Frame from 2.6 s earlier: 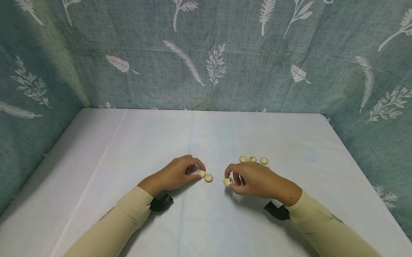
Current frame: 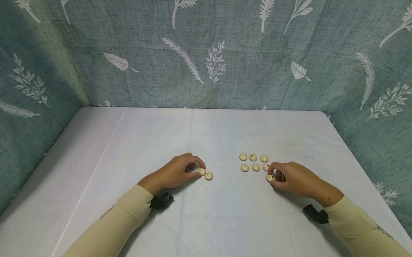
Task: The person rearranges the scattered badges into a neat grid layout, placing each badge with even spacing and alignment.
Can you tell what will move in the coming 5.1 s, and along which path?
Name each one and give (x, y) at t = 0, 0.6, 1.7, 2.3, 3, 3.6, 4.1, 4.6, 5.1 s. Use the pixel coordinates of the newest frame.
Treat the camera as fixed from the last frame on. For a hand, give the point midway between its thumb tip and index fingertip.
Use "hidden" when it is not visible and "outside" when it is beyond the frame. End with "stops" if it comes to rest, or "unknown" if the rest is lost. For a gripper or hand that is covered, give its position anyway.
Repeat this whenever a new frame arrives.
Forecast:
right hand: (263, 178) (263, 178) (262, 177) (251, 175) (239, 176) (224, 174) (214, 173) (207, 175) (203, 178)

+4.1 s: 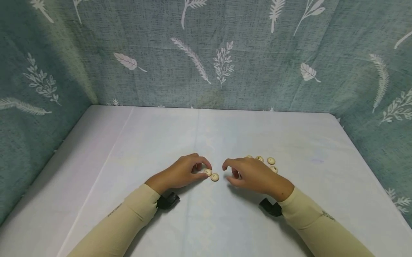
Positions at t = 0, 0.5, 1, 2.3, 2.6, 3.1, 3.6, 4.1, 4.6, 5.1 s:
right hand: (221, 174) (213, 176) (210, 178) (210, 178) (210, 179) (211, 180) stops

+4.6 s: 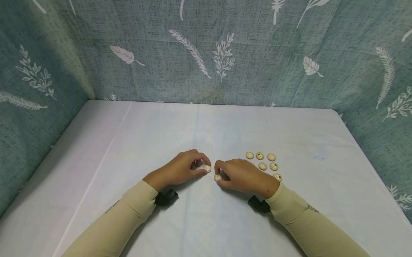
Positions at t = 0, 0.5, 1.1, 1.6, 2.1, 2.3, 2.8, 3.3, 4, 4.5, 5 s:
round cream badge: (218, 177) (219, 178) (220, 179) (221, 178) (234, 180) (239, 180) (246, 178) (253, 176) (267, 177) stops
right hand: (212, 178) (213, 178) (215, 178) (216, 177) (229, 180) (234, 180) (241, 179) (248, 176) (261, 178) stops

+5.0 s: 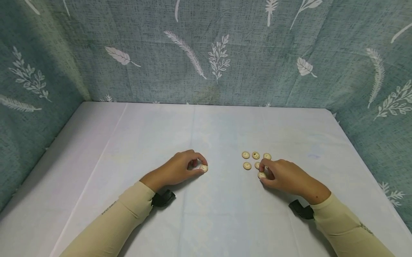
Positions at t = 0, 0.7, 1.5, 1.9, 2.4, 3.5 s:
round cream badge: (204, 168) (204, 169) (211, 168) (226, 170) (242, 174) hidden
left hand: (200, 169) (200, 170) (207, 169) (221, 171) (238, 174) unknown

